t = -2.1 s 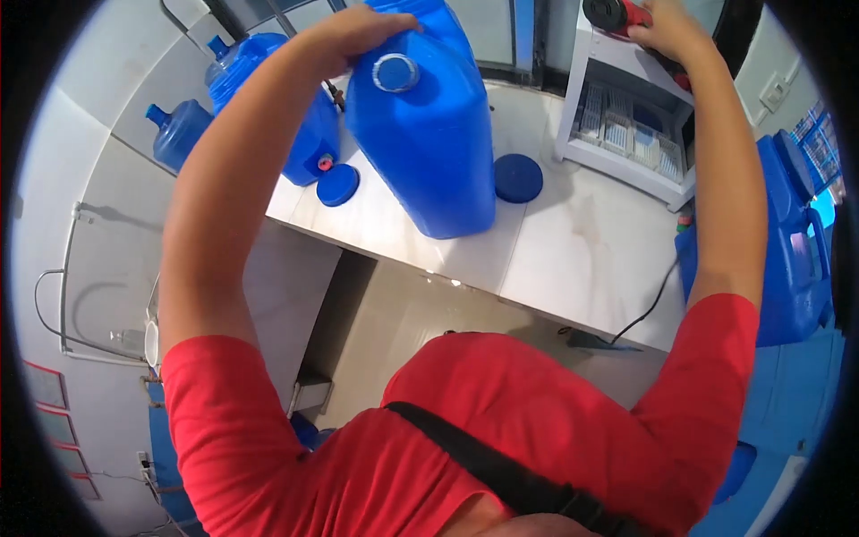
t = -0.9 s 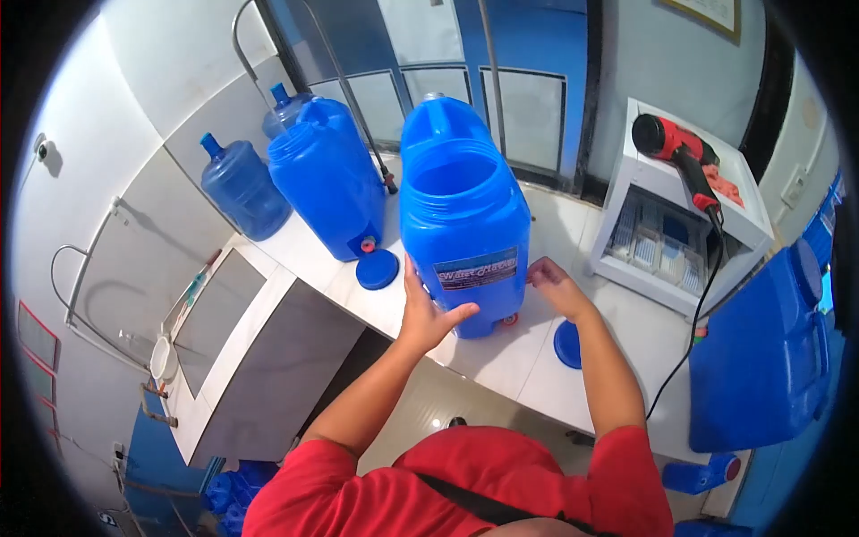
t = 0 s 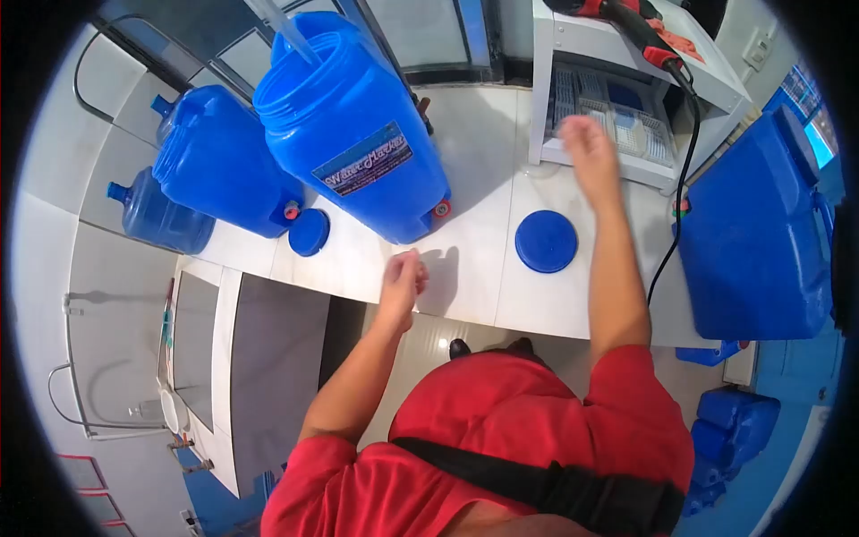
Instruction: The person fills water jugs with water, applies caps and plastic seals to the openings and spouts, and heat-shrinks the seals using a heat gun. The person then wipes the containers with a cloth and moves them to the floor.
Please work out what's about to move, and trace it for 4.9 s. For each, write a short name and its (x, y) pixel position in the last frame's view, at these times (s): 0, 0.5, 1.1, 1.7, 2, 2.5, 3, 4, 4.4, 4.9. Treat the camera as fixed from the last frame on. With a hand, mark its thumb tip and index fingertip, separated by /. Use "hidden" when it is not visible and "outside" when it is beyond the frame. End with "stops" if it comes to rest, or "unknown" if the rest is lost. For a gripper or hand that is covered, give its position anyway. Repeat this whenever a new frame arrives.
red and black heat gun: (617, 13) (617, 13) (617, 13) (617, 13) (617, 13) (598, 9) outside (553, 195) (546, 194) (578, 175)
printed plastic shrink seal: hidden hidden (474, 200) (472, 246) (471, 239) (432, 235) (437, 217) stops
left hand: (414, 247)/(416, 256) (444, 205)/(457, 204) (464, 220)/(478, 216) (461, 246)/(467, 236) (457, 238)/(466, 235) (426, 242)/(420, 241) (436, 218)/(427, 227) (456, 222)/(422, 219) (453, 233)/(429, 225) (444, 226)/(434, 221)
right hand: (566, 128)/(562, 125) (598, 123)/(601, 120) (498, 217)/(497, 210) (491, 246)/(494, 248) (484, 243)/(485, 242) (603, 4)/(631, 35) outside (578, 256)/(567, 235) (570, 243)/(559, 231) (608, 239)/(582, 209)

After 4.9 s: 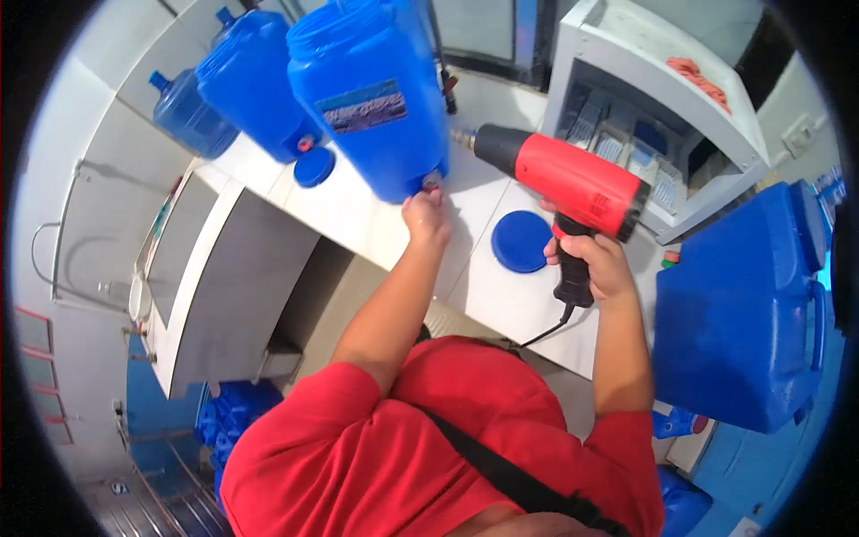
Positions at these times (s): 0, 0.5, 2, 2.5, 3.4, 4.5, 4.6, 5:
plain blue water jug: (255, 87) (255, 87) (260, 84) (288, 88) (270, 88) (250, 85) stops
red and black heat gun: (566, 181) (638, 4) (612, 2) stops
pink-orange cloth: (698, 81) hidden hidden hidden hidden (654, 18) (568, 58) (241, 73)
left hand: (432, 196)/(425, 188) (429, 174)/(443, 173) (219, 26)/(228, 27) (243, 33)/(236, 35) (233, 37)/(235, 26) (197, 94)/(220, 81) (201, 93)/(222, 81) (192, 46)/(211, 33)
right hand: (568, 240)/(554, 207) (642, 26)/(656, 19) (245, 91)/(241, 83) (334, 83)/(330, 94) outside outside outside (233, 77)/(234, 64)

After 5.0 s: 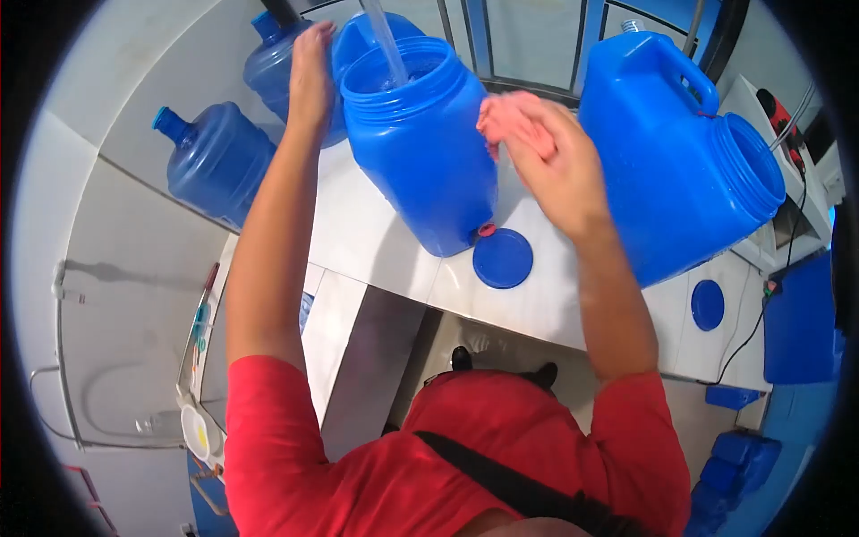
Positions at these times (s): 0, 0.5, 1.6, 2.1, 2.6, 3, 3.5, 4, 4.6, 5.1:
plain blue water jug: (419, 134) (407, 137) (419, 128) (423, 136) (423, 138) (415, 133) (407, 120) (407, 120) (431, 132) (430, 126)
pink-orange cloth: (513, 124) (480, 61) (501, 191) (490, 149) (474, 97) (457, 50) (416, 189) (362, 163) (374, 174) (330, 103)
left hand: (308, 33)/(331, 21) (341, 11)/(376, 18) (330, 14)/(375, 23) (330, 11)/(381, 16) (330, 16)/(371, 14) (322, 17)/(372, 16) (327, 248)/(306, 195) (422, 283)/(351, 197) (358, 173)/(374, 168) (313, 106)/(332, 78)
right hand: (521, 135)/(515, 104) (463, 60)/(479, 54) (500, 149)/(487, 147) (466, 117)/(461, 113) (493, 142)/(494, 135) (459, 27)/(433, 33) (406, 224)/(371, 206) (394, 222)/(359, 195) (487, 127)/(477, 125) (467, 117)/(465, 111)

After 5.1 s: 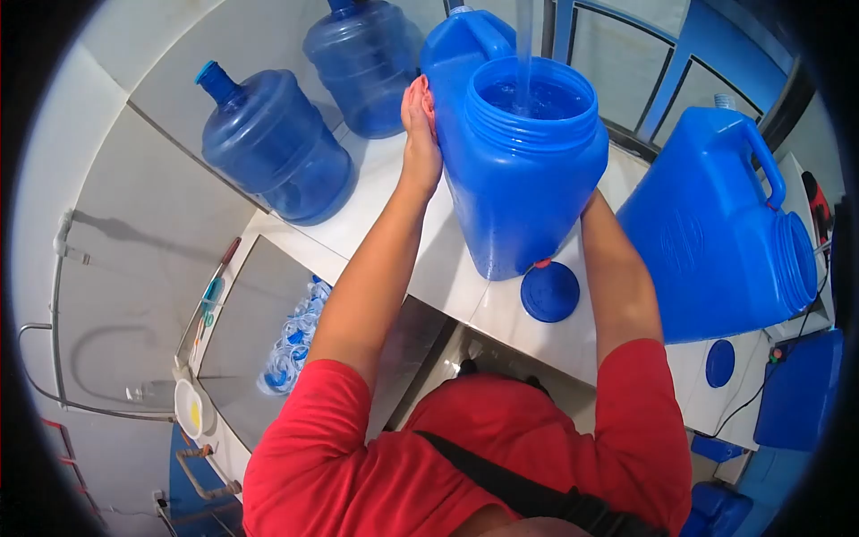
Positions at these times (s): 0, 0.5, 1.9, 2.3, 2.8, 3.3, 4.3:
plain blue water jug: (521, 150) (520, 154) (518, 174) stops
round blue jug lid: (549, 291) (549, 291) (590, 332) (558, 332) (462, 272) (475, 159) (586, 119)
pink-orange cloth: (425, 101) (467, 227) (631, 367) (631, 380) (597, 383) (589, 383) (587, 375)
left hand: (411, 101)/(428, 72) (465, 243)/(435, 186) (589, 358)/(585, 304) (561, 387)/(584, 248) (500, 329)/(473, 161) (518, 192)/(481, 89) (612, 156)/(594, 74)
right hand: (541, 142)/(537, 135) (542, 165)/(540, 149) (657, 356)/(636, 339) (652, 367)/(630, 353) (600, 384)/(591, 370) (591, 386)/(584, 372) (590, 378)/(582, 365)

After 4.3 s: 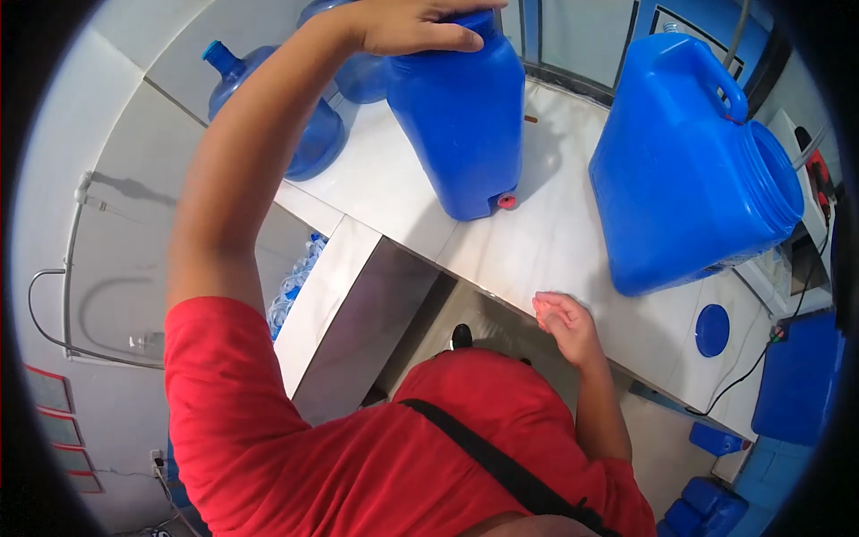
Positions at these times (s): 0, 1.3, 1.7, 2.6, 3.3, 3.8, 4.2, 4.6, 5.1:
plain blue water jug: (459, 114) (459, 114) (451, 98) (468, 123) stops
round blue jug lid: (454, 27) (400, 27) (404, 42) (442, 26) stops
pink-orange cloth: (545, 309) (477, 21) (354, 37) (654, 437) (651, 528) outside outside (634, 523) (646, 500)
left hand: (488, 51)/(489, 2) (353, 63)/(348, 35) (373, 155)/(362, 96) (636, 427)/(670, 391) (668, 503)/(678, 504) (673, 475)/(673, 480) (633, 523)/(642, 520) (631, 487)/(640, 485) (609, 516)/(633, 499)
right hand: (547, 312)/(540, 298) (473, 25)/(471, 2) (361, 32)/(365, 27) (673, 444)/(673, 437) outside/(678, 528) outside outside outside (658, 516)/(668, 506)

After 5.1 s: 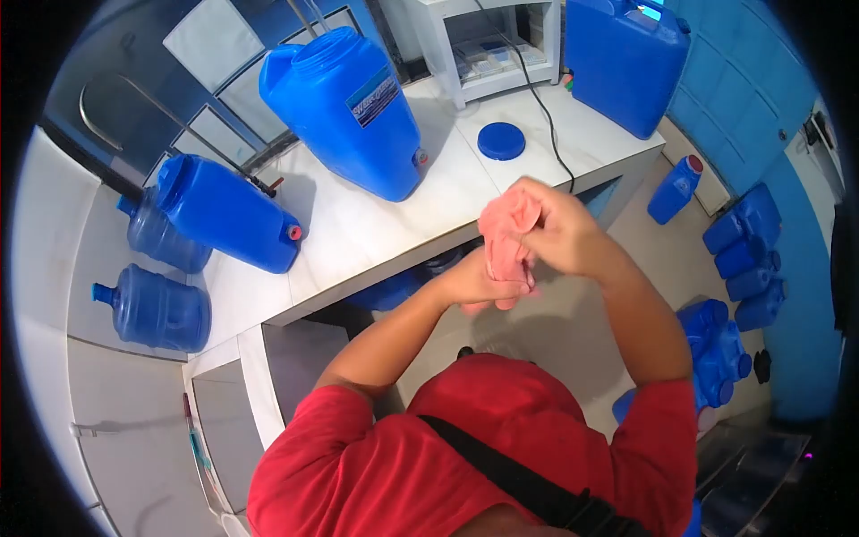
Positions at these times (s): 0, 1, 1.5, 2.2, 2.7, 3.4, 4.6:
pink-orange cloth: (507, 242) (495, 281) (482, 259) (541, 227) (553, 228) (544, 223) (512, 249)
left hand: (528, 294)/(531, 264) (489, 296)/(500, 279) (491, 251)/(494, 258) (537, 237)/(539, 179) (550, 243)/(550, 218) (543, 213)/(536, 202) (511, 231)/(516, 250)
right hand: (506, 226)/(510, 215) (514, 282)/(512, 265) (510, 277)/(509, 254) (543, 227)/(547, 223) (552, 260)/(547, 225) (547, 230)/(549, 224) (517, 231)/(519, 224)

